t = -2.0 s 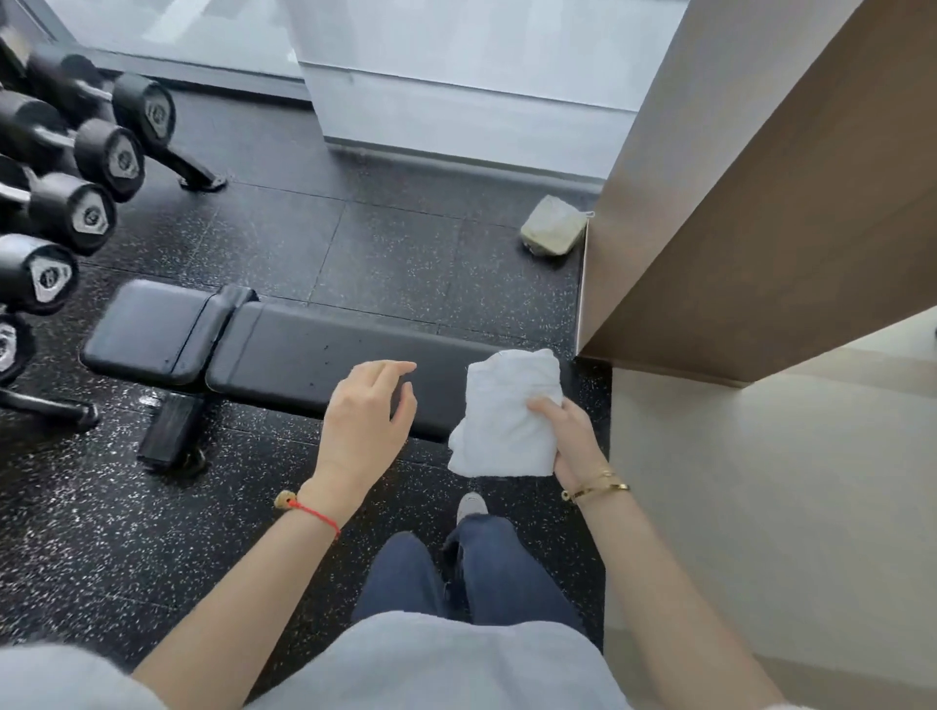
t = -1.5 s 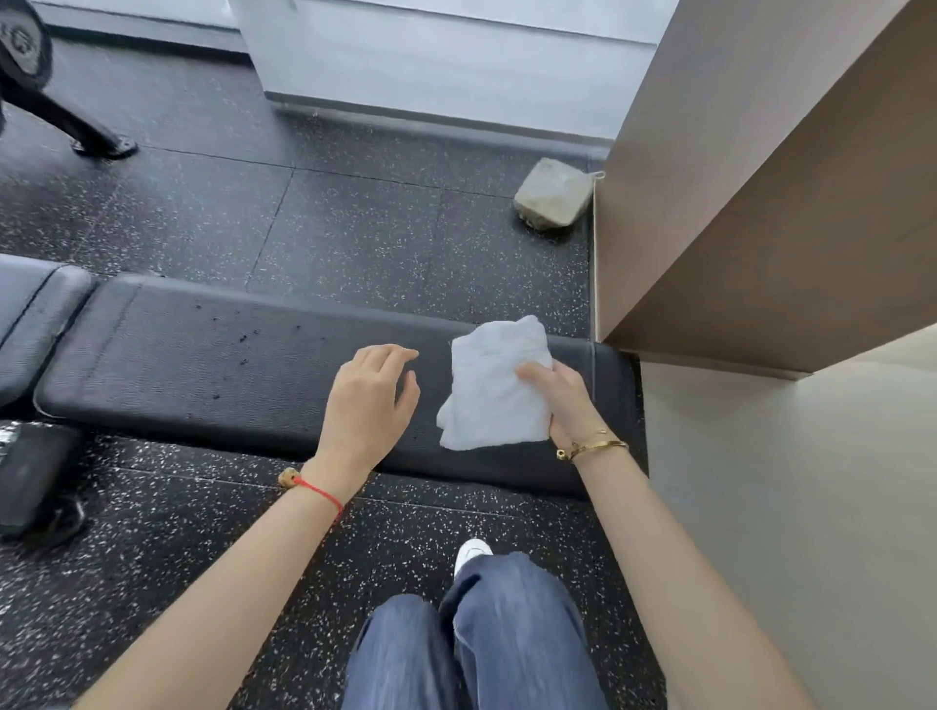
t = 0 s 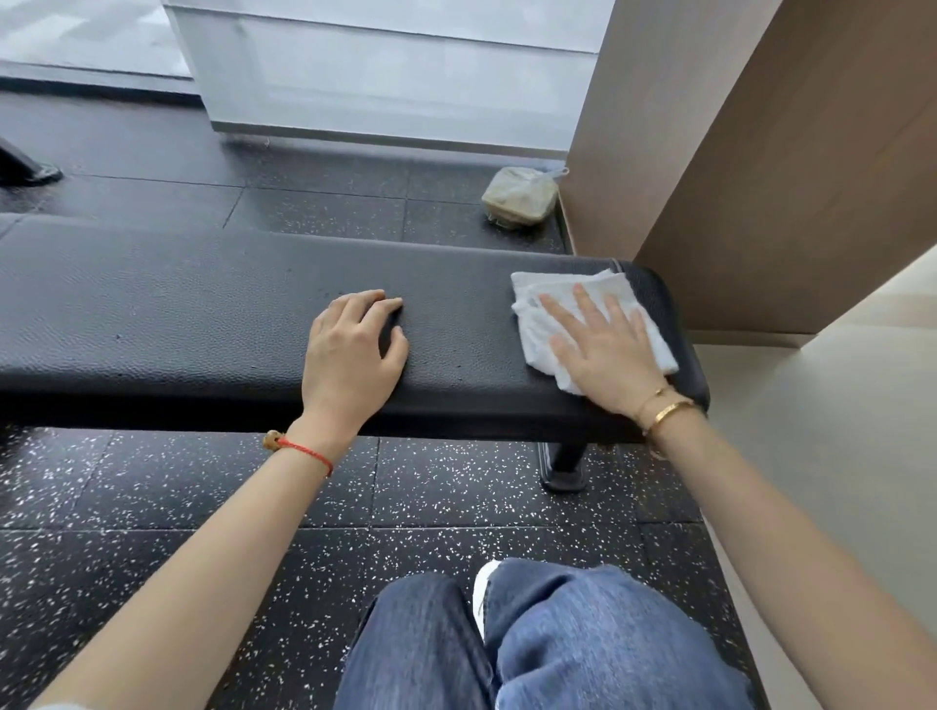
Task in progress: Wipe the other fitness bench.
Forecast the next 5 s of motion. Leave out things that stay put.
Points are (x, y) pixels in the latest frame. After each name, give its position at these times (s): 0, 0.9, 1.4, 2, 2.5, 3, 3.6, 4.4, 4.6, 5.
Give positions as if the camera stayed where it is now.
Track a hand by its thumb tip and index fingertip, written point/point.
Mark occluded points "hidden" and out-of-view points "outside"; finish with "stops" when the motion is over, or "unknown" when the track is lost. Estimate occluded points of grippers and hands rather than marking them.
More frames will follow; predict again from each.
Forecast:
white folded cloth: (589, 328) (632, 372) (531, 327) (511, 343) (504, 333) (521, 306) (596, 291) (641, 365) (630, 332) (542, 340)
right hand: (557, 334)/(547, 295) (598, 377)/(586, 331) (494, 338)/(485, 295) (475, 363)/(459, 318) (475, 348)/(459, 302) (492, 318)/(478, 277) (560, 300)/(555, 260) (605, 371)/(601, 322) (591, 335)/(587, 293) (510, 356)/(494, 313)

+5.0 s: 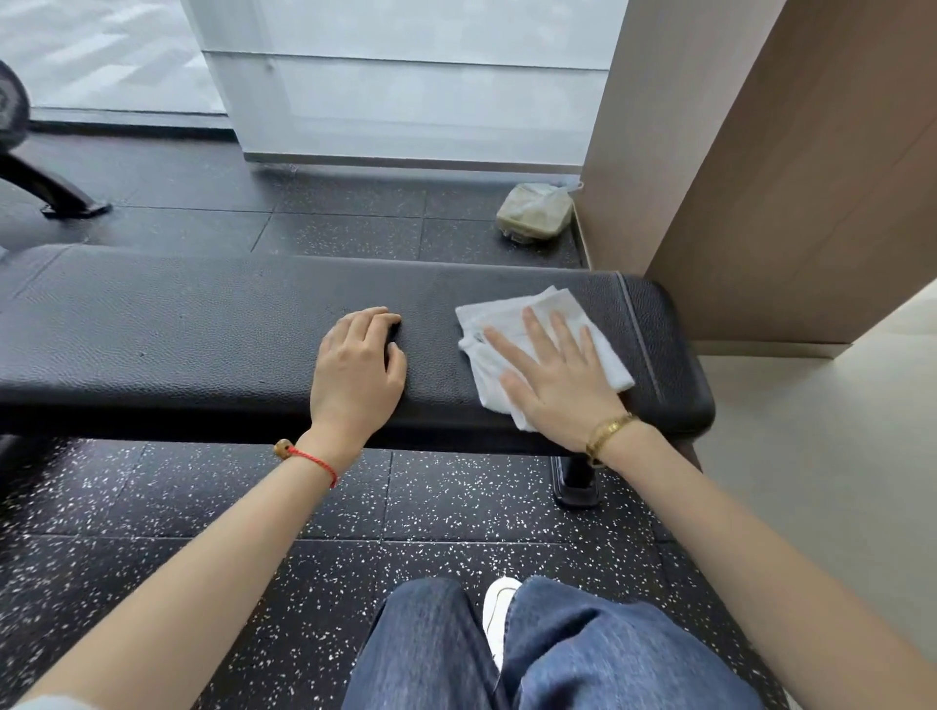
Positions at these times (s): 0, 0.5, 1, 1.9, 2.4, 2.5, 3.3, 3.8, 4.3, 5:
white folded cloth: (539, 353) (505, 341) (412, 304) (403, 282) (416, 334) (406, 334) (389, 342) (383, 313) (380, 301) (460, 300)
left hand: (390, 346)/(390, 322) (390, 347)/(391, 325) (245, 327)/(250, 298) stops
right hand: (506, 369)/(492, 327) (468, 355)/(459, 311) (376, 318)/(365, 282) (367, 296)/(362, 258) (378, 345)/(377, 298) (362, 344)/(367, 296) (356, 352)/(354, 311) (356, 323)/(343, 286) (358, 313)/(344, 273) (423, 305)/(428, 267)

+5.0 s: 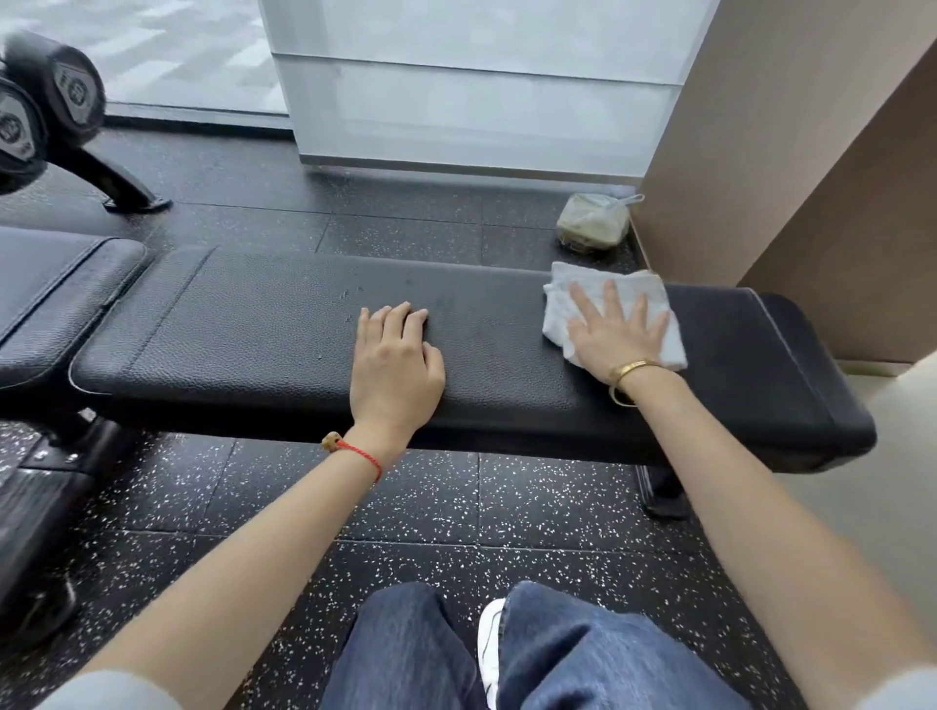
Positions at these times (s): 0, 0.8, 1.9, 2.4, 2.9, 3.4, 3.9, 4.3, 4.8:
white folded cloth: (612, 316) (628, 396) (781, 375) (646, 348) (442, 307) (397, 290) (391, 287) (382, 358) (355, 355)
left hand: (422, 342)/(415, 311) (457, 337)/(452, 304) (602, 365)/(593, 327) (577, 355)/(567, 335) (265, 325)/(269, 303) (241, 334)/(249, 307) (240, 332)/(249, 305) (235, 338)/(247, 304) (234, 338)/(247, 306)
right hand: (576, 320)/(575, 283) (597, 406)/(583, 360) (738, 374)/(734, 332) (610, 358)/(596, 315) (408, 322)/(394, 288) (363, 302)/(351, 271) (355, 298)/(343, 264) (353, 381)/(330, 335) (327, 379)/(301, 337)

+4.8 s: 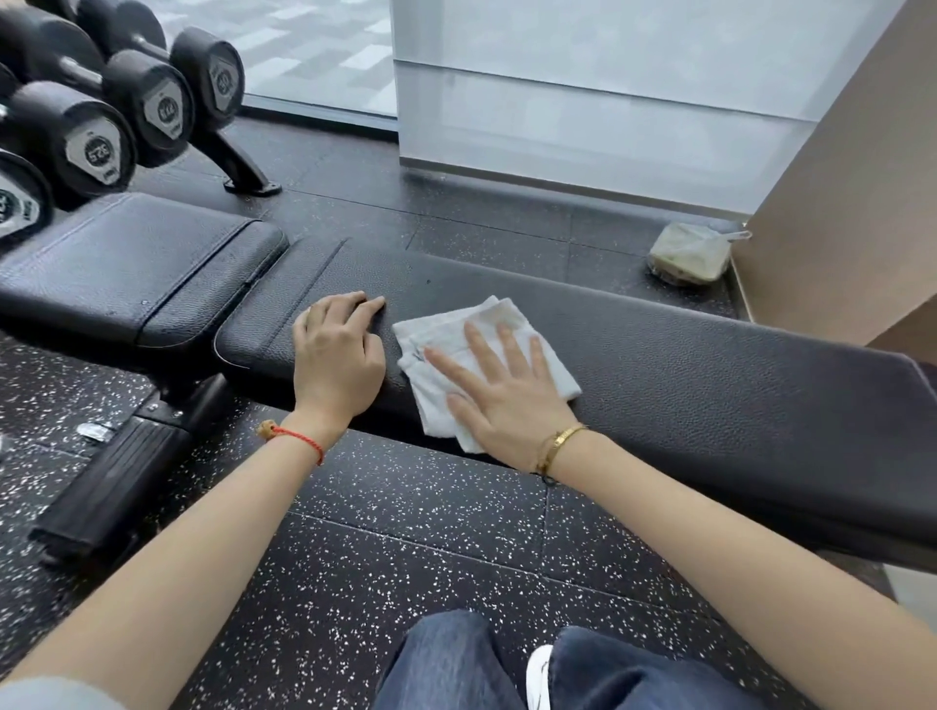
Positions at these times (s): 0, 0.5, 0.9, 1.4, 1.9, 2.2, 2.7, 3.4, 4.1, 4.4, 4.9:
white folded cloth: (480, 369) (475, 320) (468, 282) (470, 291) (515, 316) (609, 378) (662, 387) (744, 355) (865, 454) outside (868, 477)
left hand: (364, 334)/(376, 304) (372, 332)/(375, 303) (374, 331)/(376, 302) (376, 332)/(375, 303) (378, 332)/(376, 304) (377, 331)/(375, 305) (511, 362)/(514, 323) (517, 371)/(515, 338) (691, 398)/(690, 358) (695, 406)/(689, 368) (695, 406)/(691, 372)
right hand: (451, 389)/(431, 343) (444, 333)/(428, 294) (435, 284)/(426, 254) (439, 300)/(426, 266) (481, 328)/(469, 290) (584, 387)/(562, 346) (634, 393)/(618, 352) (704, 355)/(706, 314) (819, 451)/(823, 398) (916, 459)/(922, 415) (812, 478)/(819, 415)

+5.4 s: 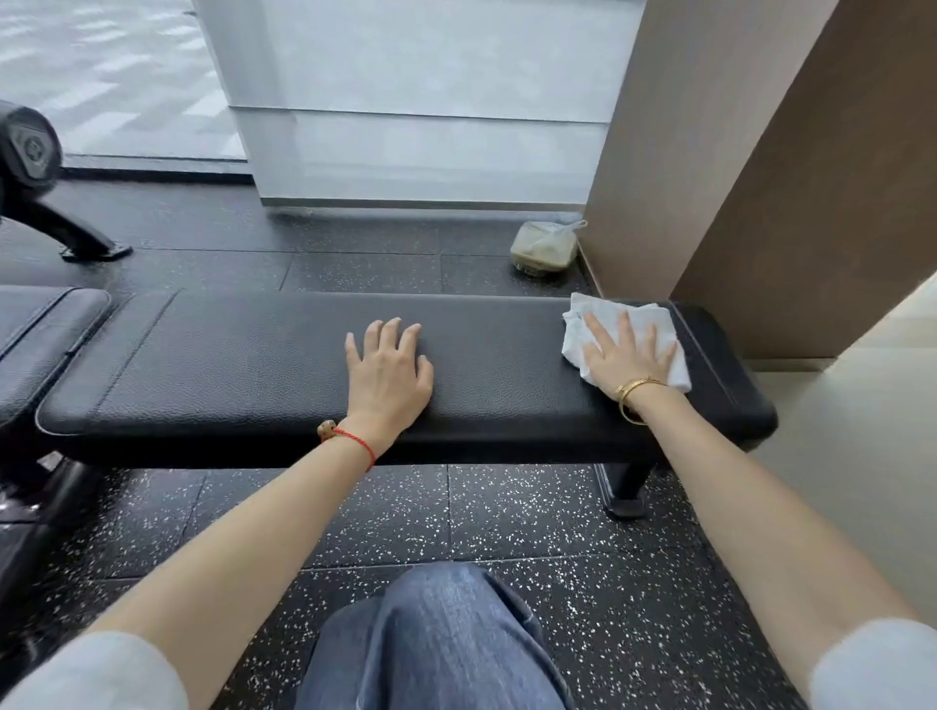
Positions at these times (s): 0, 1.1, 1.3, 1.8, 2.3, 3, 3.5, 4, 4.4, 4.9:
white folded cloth: (624, 343) (279, 354) (258, 306) (265, 322) (285, 366) (240, 306) (176, 315) (233, 298) (312, 311) (321, 358)
left hand: (420, 359)/(412, 328) (126, 368)/(121, 344) (120, 370)/(121, 344) (119, 371)/(121, 342) (120, 372)/(120, 344) (109, 377)/(106, 347) (59, 379)/(57, 353) (119, 363)/(111, 343) (130, 363)/(114, 340) (139, 356)/(135, 333)
right hand: (592, 347)/(588, 314) (261, 378)/(229, 349) (226, 321)/(208, 293) (239, 339)/(218, 309) (258, 388)/(240, 350) (205, 323)/(192, 293) (151, 332)/(122, 309) (208, 312)/(188, 287) (289, 325)/(273, 295) (297, 375)/(278, 340)

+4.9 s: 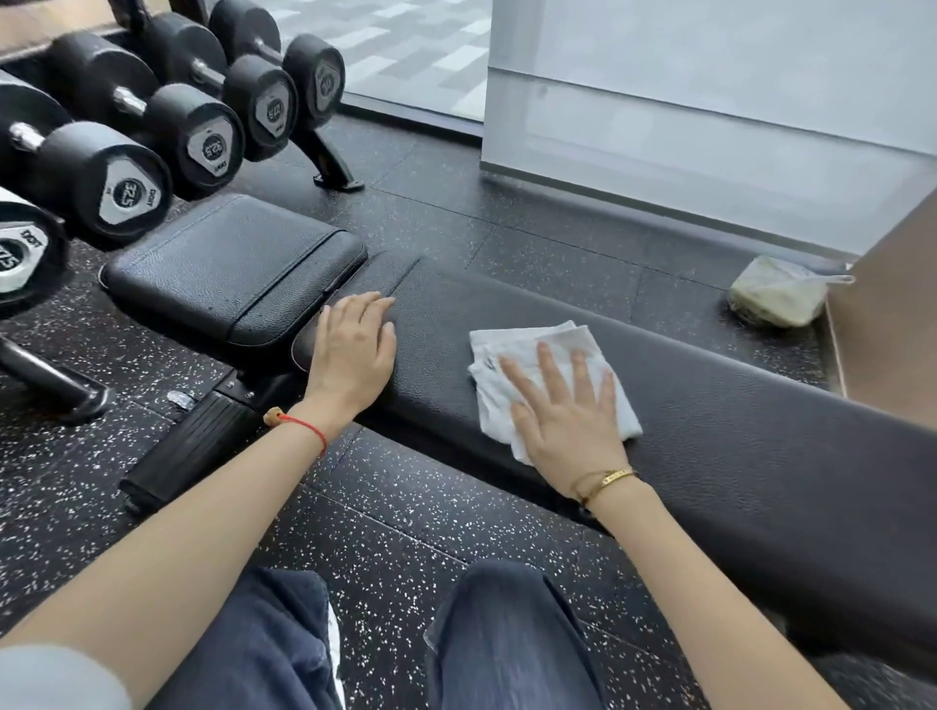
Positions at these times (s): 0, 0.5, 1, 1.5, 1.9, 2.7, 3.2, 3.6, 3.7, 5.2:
white folded cloth: (549, 389) (615, 423) (648, 441) (830, 507) outside outside outside (618, 381) (549, 360) (274, 283)
left hand: (385, 325)/(385, 300) (489, 354)/(481, 319) (497, 358)/(490, 323) (706, 430)/(702, 384) (756, 461)/(749, 416) (758, 462)/(751, 417) (749, 456)/(745, 418) (506, 368)/(511, 332) (447, 348)/(452, 314) (181, 272)/(187, 249)
right hand: (520, 399)/(510, 353) (583, 433)/(571, 383) (610, 450)/(601, 397) (776, 499)/(782, 446) outside outside (903, 541)/(912, 481) (576, 385)/(577, 341) (508, 367)/(509, 325) (242, 303)/(225, 270)

